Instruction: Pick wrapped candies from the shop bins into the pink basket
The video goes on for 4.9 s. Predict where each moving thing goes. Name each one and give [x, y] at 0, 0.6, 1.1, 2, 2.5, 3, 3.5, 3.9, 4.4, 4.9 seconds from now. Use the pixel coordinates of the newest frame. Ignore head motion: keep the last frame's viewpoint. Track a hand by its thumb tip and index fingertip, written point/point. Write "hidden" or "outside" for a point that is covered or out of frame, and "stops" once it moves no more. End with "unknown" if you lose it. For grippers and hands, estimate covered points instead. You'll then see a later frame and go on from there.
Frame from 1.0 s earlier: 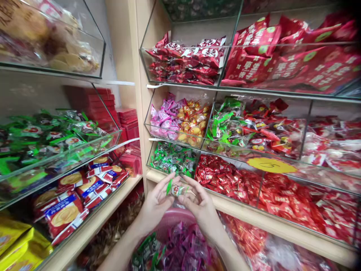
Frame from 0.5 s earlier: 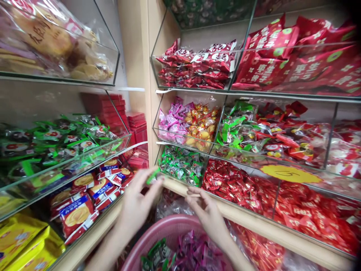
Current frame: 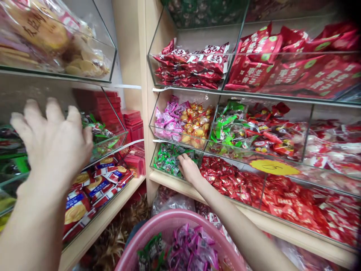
green-ended wrapped candy: hidden [176, 169] [179, 181] [175, 193] hidden hidden hidden hidden hidden hidden
green-ended wrapped candy: hidden hidden hidden hidden hidden hidden [173, 186] [175, 197] [167, 210] [162, 215]
left hand: [102, 126]/[102, 109] [170, 165]/[172, 165] [181, 187]/[176, 178] [173, 184]/[174, 189] outside unknown
right hand: [182, 164]/[178, 161] [183, 172]/[176, 168] [185, 181]/[184, 177] [181, 207]/[182, 190] [191, 190]/[189, 186] [183, 160]/[179, 161] [184, 198]/[176, 190] [186, 205]/[180, 199] [188, 161]/[188, 159] [186, 170]/[183, 167]

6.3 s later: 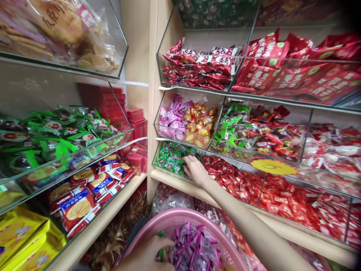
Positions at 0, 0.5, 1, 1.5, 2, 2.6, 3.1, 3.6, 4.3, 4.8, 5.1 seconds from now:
green-ended wrapped candy: [161, 254] [157, 246] [158, 209] [158, 200] [144, 177] hidden hidden hidden hidden hidden hidden
green-ended wrapped candy: hidden [183, 159] [177, 201] [177, 205] [148, 175] hidden hidden hidden hidden hidden hidden
green-ended wrapped candy: hidden hidden hidden hidden hidden hidden hidden [189, 174] [189, 187] [179, 195] [167, 196]
left hand: outside/[173, 246] [170, 251]/[171, 231] [174, 204]/[175, 206] [174, 198]/[172, 198] [159, 172]/[158, 164] [128, 121]/[113, 99] [174, 173]/[175, 168] [190, 176]/[187, 171] [185, 179]/[194, 193] [182, 186]/[180, 193] [170, 184]/[170, 193]
right hand: [186, 167]/[183, 162] [182, 165]/[181, 156] [184, 202]/[179, 189] [185, 201]/[182, 195] [185, 199]/[184, 187] [192, 175]/[188, 169] [194, 175]/[190, 175] [196, 178]/[191, 172] [196, 185]/[190, 187] [183, 198]/[181, 199] [187, 169]/[182, 168]

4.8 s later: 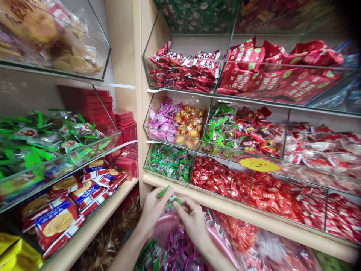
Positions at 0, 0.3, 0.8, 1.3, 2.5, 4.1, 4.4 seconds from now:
green-ended wrapped candy: [170, 199] [159, 200] [157, 207] [163, 214] hidden hidden hidden
green-ended wrapped candy: hidden hidden hidden hidden hidden [171, 160] [167, 169]
left hand: [173, 189]/[172, 197] [161, 188]/[162, 197] [160, 193]/[163, 196] [167, 193]/[175, 192] [88, 114]/[88, 103] [162, 173]/[162, 169] [168, 169]/[165, 167]
right hand: [175, 202]/[173, 203] [179, 172]/[174, 170] [182, 164]/[178, 164] [184, 203]/[176, 197] [184, 186]/[181, 188] [169, 161]/[171, 158] [171, 159]/[168, 162]

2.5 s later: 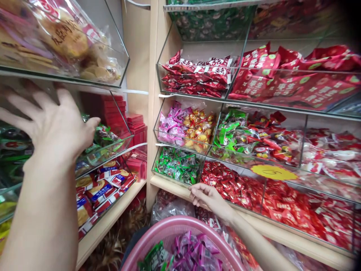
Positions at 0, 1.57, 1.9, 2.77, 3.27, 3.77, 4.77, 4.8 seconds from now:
green-ended wrapped candy: hidden [180, 163] [176, 172] hidden hidden hidden hidden hidden
green-ended wrapped candy: hidden hidden hidden hidden hidden [178, 170] [161, 211] [161, 212]
left hand: [109, 118]/[109, 108] [171, 176]/[171, 171] [177, 172]/[174, 170] [171, 270]/[179, 251] [173, 219]/[174, 214] [168, 173]/[166, 171] [163, 205]/[165, 205] [163, 205]/[165, 205]
right hand: [194, 189]/[190, 192] [178, 164]/[180, 161] [180, 162]/[177, 165] [183, 163]/[181, 164] [176, 173]/[174, 170] [179, 163]/[178, 169] [176, 167]/[173, 166] [175, 166]/[173, 166]

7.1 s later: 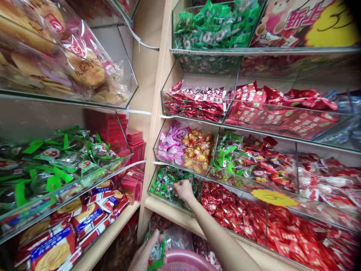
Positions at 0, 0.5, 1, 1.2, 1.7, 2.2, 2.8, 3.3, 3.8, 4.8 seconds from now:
pink plastic basket: [182, 265] [182, 265] [182, 265] [182, 265] [182, 265] outside outside outside stops
green-ended wrapped candy: [156, 256] [157, 239] [168, 246] [177, 256] [162, 252] outside hidden hidden hidden hidden
green-ended wrapped candy: [157, 248] [157, 231] [167, 238] [173, 240] [161, 239] outside hidden hidden hidden hidden
green-ended wrapped candy: [175, 190] [174, 197] [178, 216] [186, 226] [172, 228] outside hidden hidden hidden hidden
green-ended wrapped candy: hidden hidden hidden hidden hidden hidden hidden hidden [163, 188] [177, 229]
left hand: [160, 228]/[163, 236] [162, 212]/[168, 221] [170, 214]/[181, 221] [183, 229]/[186, 229] [172, 239]/[172, 232] outside outside outside outside [172, 221]/[175, 210]
right hand: [174, 184]/[174, 190] [181, 198]/[177, 201] [185, 209]/[179, 207] [186, 213]/[182, 214] [194, 214]/[187, 207] [191, 264]/outside [189, 270]/outside [170, 208]/[175, 208] [161, 186]/[162, 184] [194, 222]/[188, 211]

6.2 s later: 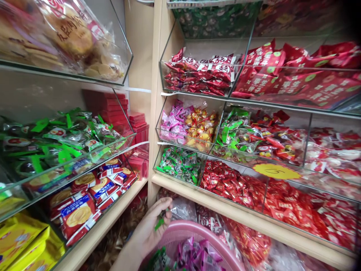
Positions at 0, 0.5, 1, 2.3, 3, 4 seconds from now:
green-ended wrapped candy: [161, 220] [163, 230] hidden [167, 207] [168, 216] [167, 219]
green-ended wrapped candy: hidden hidden hidden [172, 191] [170, 201] [168, 209]
green-ended wrapped candy: hidden hidden hidden hidden [180, 165] [180, 174]

